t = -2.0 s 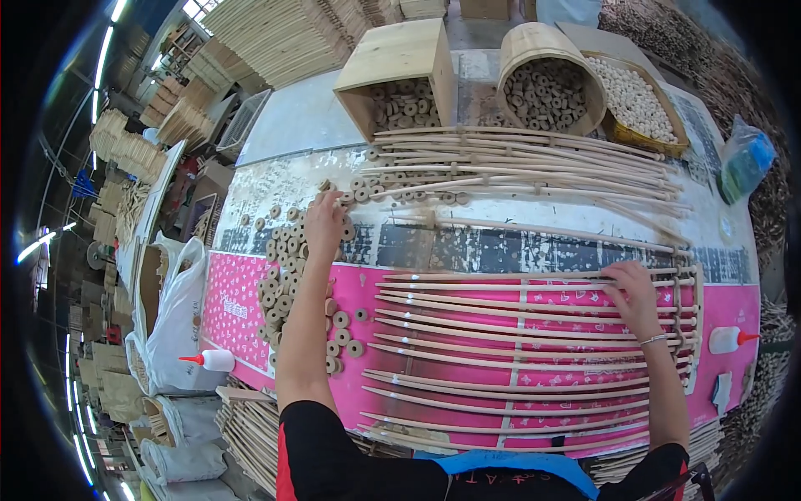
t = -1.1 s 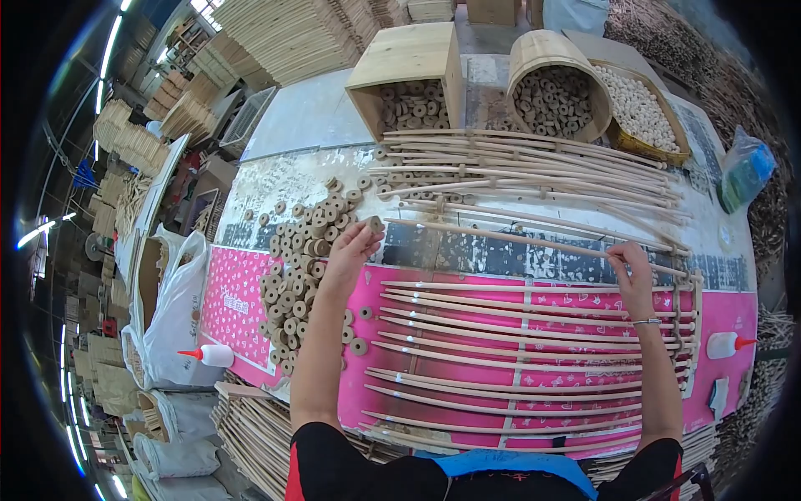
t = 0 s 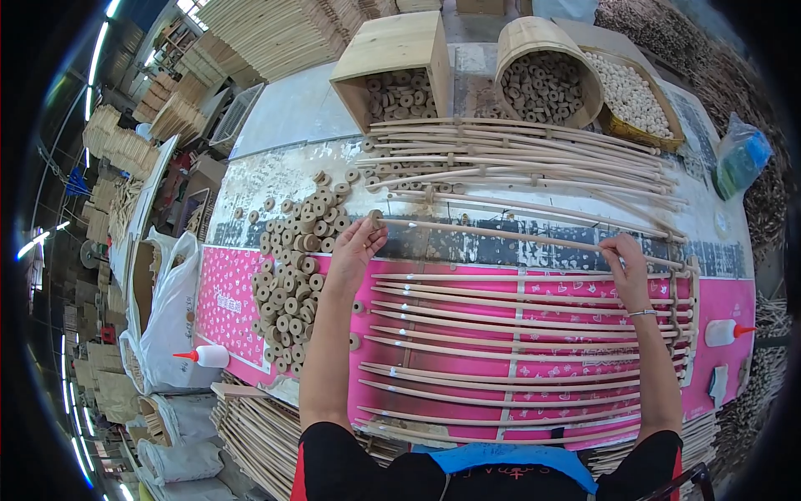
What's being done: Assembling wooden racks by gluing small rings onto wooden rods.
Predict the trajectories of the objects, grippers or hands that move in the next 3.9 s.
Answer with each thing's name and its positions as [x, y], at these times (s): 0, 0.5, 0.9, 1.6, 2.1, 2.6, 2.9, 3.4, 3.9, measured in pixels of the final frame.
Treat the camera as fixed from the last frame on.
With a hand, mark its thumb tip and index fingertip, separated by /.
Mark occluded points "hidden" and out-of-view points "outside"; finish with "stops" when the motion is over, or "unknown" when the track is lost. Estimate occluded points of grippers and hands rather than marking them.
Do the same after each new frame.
long wooden rod: [533, 278] [533, 278] [533, 278] [533, 278] [533, 278] [533, 278] [533, 278] [533, 279] [529, 254]
small brown ring: [374, 218] [399, 217] [416, 214] [420, 218] [422, 221] [425, 218] stops
small brown ring: hidden hidden hidden hidden hidden hidden hidden [340, 214] [359, 230]
left hand: [366, 220]/[376, 217] [390, 218]/[398, 218] [401, 217]/[407, 217] [381, 232]/[375, 224] [416, 234]/[417, 213] [422, 231]/[422, 208] [423, 230]/[424, 208] [341, 234]/[341, 215] [354, 236]/[359, 224]
right hand: [606, 252]/[605, 249] [598, 247]/[601, 241] [596, 243]/[600, 243] [578, 246]/[581, 241] [585, 244]/[587, 240] [586, 240]/[588, 239] [589, 238]/[591, 235] [583, 284]/[583, 276] [590, 266]/[591, 262]

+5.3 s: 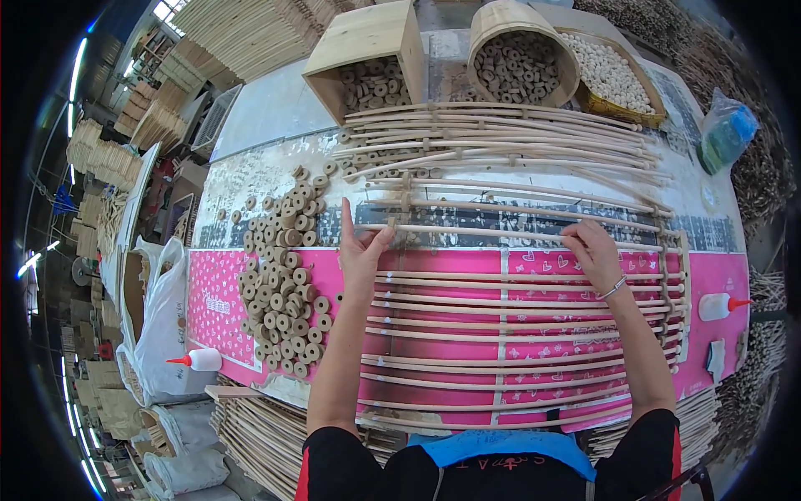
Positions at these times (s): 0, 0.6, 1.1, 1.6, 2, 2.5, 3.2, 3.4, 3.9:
long wooden rod: [518, 277] [518, 277] [518, 276] [516, 249] [518, 249] [517, 243] [519, 243] [520, 244] [517, 238]
long wooden rod: [518, 287] [518, 287] [518, 287] [518, 287] [518, 287] [518, 287] [518, 287] [518, 287] [512, 270]
small brown ring: hidden hidden hidden [335, 232] [351, 233] [378, 233] [392, 235] [401, 239] [400, 232]
left hand: [388, 229]/[342, 204] [399, 236]/[397, 211] [318, 241]/[307, 233] [336, 229]/[337, 223] [345, 232]/[353, 228] [370, 232]/[377, 233] [390, 245]/[381, 219] [397, 250]/[396, 227] [304, 256]/[300, 243]
right hand: [567, 243]/[570, 236] [567, 236]/[570, 230] [562, 280]/[568, 272] [568, 260]/[569, 255] [569, 257]/[569, 252] [559, 250]/[562, 243] [562, 248]/[564, 246] [562, 248]/[565, 246] [560, 276]/[562, 262]

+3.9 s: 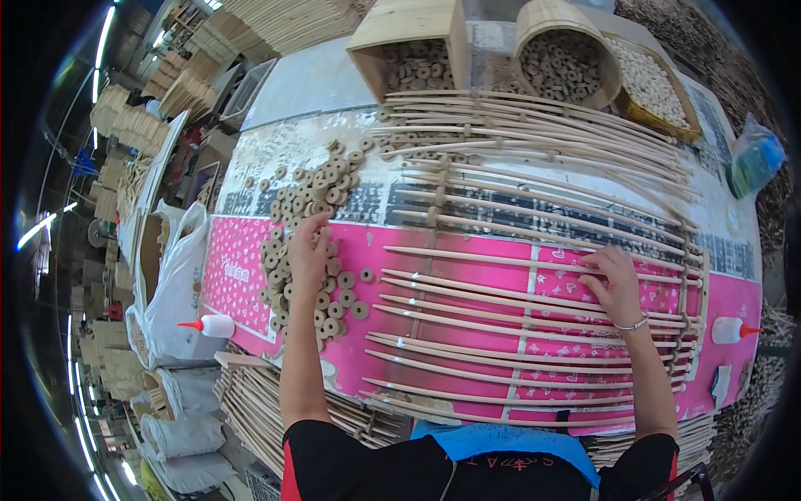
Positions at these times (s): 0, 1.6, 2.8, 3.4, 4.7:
long wooden rod: [542, 264] [541, 253] [542, 248] [543, 250] [546, 255]
small brown ring: hidden [368, 186] [382, 218] [416, 226] [430, 238]
left hand: [332, 230]/[329, 217] [370, 190]/[368, 179] [377, 222]/[382, 208] [413, 232]/[370, 198] [422, 251]/[426, 229]
right hand: [586, 277]/[589, 263] [593, 266]/[594, 260] [595, 261]/[594, 256] [588, 263]/[592, 255] [582, 263]/[586, 259]

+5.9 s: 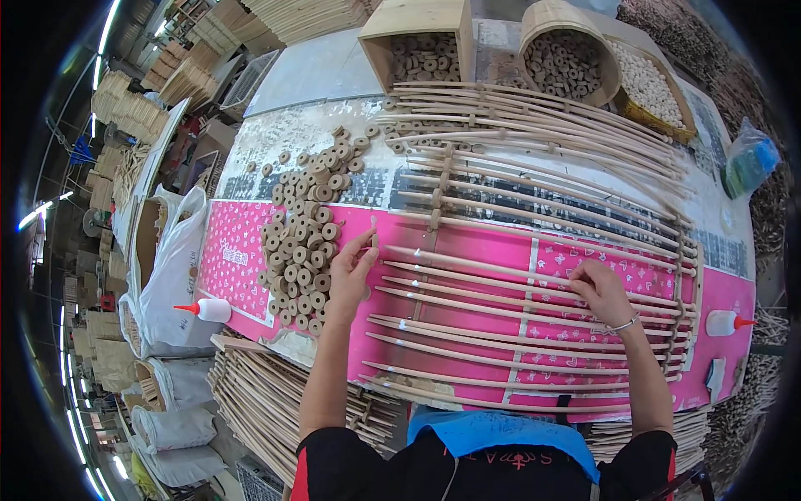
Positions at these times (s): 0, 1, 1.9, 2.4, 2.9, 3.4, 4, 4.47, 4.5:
long wooden rod: [539, 277] [541, 264] [543, 262] [545, 256] stops
small brown ring: [374, 239] [415, 235] [430, 241] stops
small brown ring: hidden hidden hidden hidden [345, 259] [374, 252] [416, 255] [422, 257] [422, 257]
left hand: [377, 251]/[375, 230] [414, 240]/[375, 203] [423, 252]/[425, 228] [359, 259]/[354, 237] [350, 263]/[345, 249] [368, 250]/[375, 240] [413, 253]/[374, 221] [419, 254]/[380, 223] [418, 254]/[380, 223]

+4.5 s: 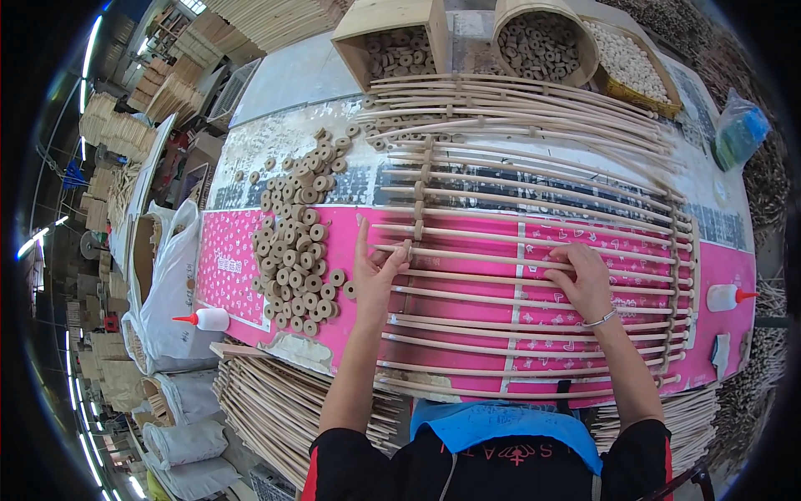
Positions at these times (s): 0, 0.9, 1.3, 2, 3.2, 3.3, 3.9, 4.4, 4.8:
long wooden rod: [526, 282] [524, 276] [526, 277] [526, 277] [524, 277] [526, 277] [531, 276] [552, 279] [556, 278]
small brown ring: hidden [339, 276] [338, 275] [338, 269] [399, 260] [400, 260] [409, 266] [400, 265] [403, 262]
left hand: [405, 248]/[366, 221] [346, 287]/[340, 265] [343, 285]/[337, 265] [348, 273]/[335, 264] [397, 258]/[340, 230] [397, 259]/[340, 231] [404, 279]/[399, 251] [394, 279]/[395, 257] [396, 280]/[397, 256]
right hand: [552, 268]/[559, 261] [551, 281]/[554, 268] [550, 280]/[551, 274] [552, 280]/[552, 275] [547, 280]/[551, 272] [546, 280]/[550, 272] [542, 280]/[549, 275] [525, 279]/[531, 273] [529, 279]/[537, 272]

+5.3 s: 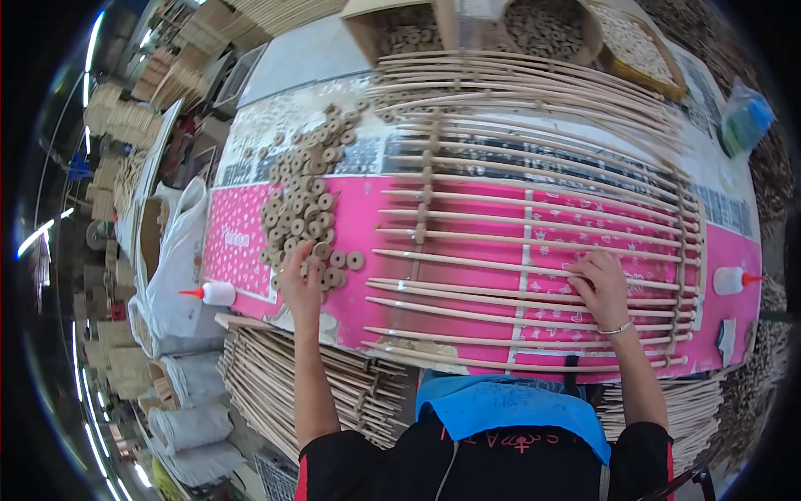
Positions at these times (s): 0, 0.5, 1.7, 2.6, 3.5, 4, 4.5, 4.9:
small brown ring: [355, 261] [347, 255] [395, 251] [410, 256] stops
small brown ring: hidden hidden hidden hidden [341, 252] [366, 267] [392, 270] [399, 272]
left hand: [316, 259]/[310, 244] [353, 265]/[347, 242] [394, 254]/[344, 228] [412, 269]/[406, 245] [346, 262]/[342, 247] [365, 272]/[361, 250] [391, 276]/[344, 239] [398, 279]/[350, 240]
right hand: [573, 279]/[575, 271] [572, 278]/[574, 270] [574, 277]/[576, 269] [564, 271]/[569, 264] [559, 296]/[564, 292] [559, 292]/[564, 286] stops

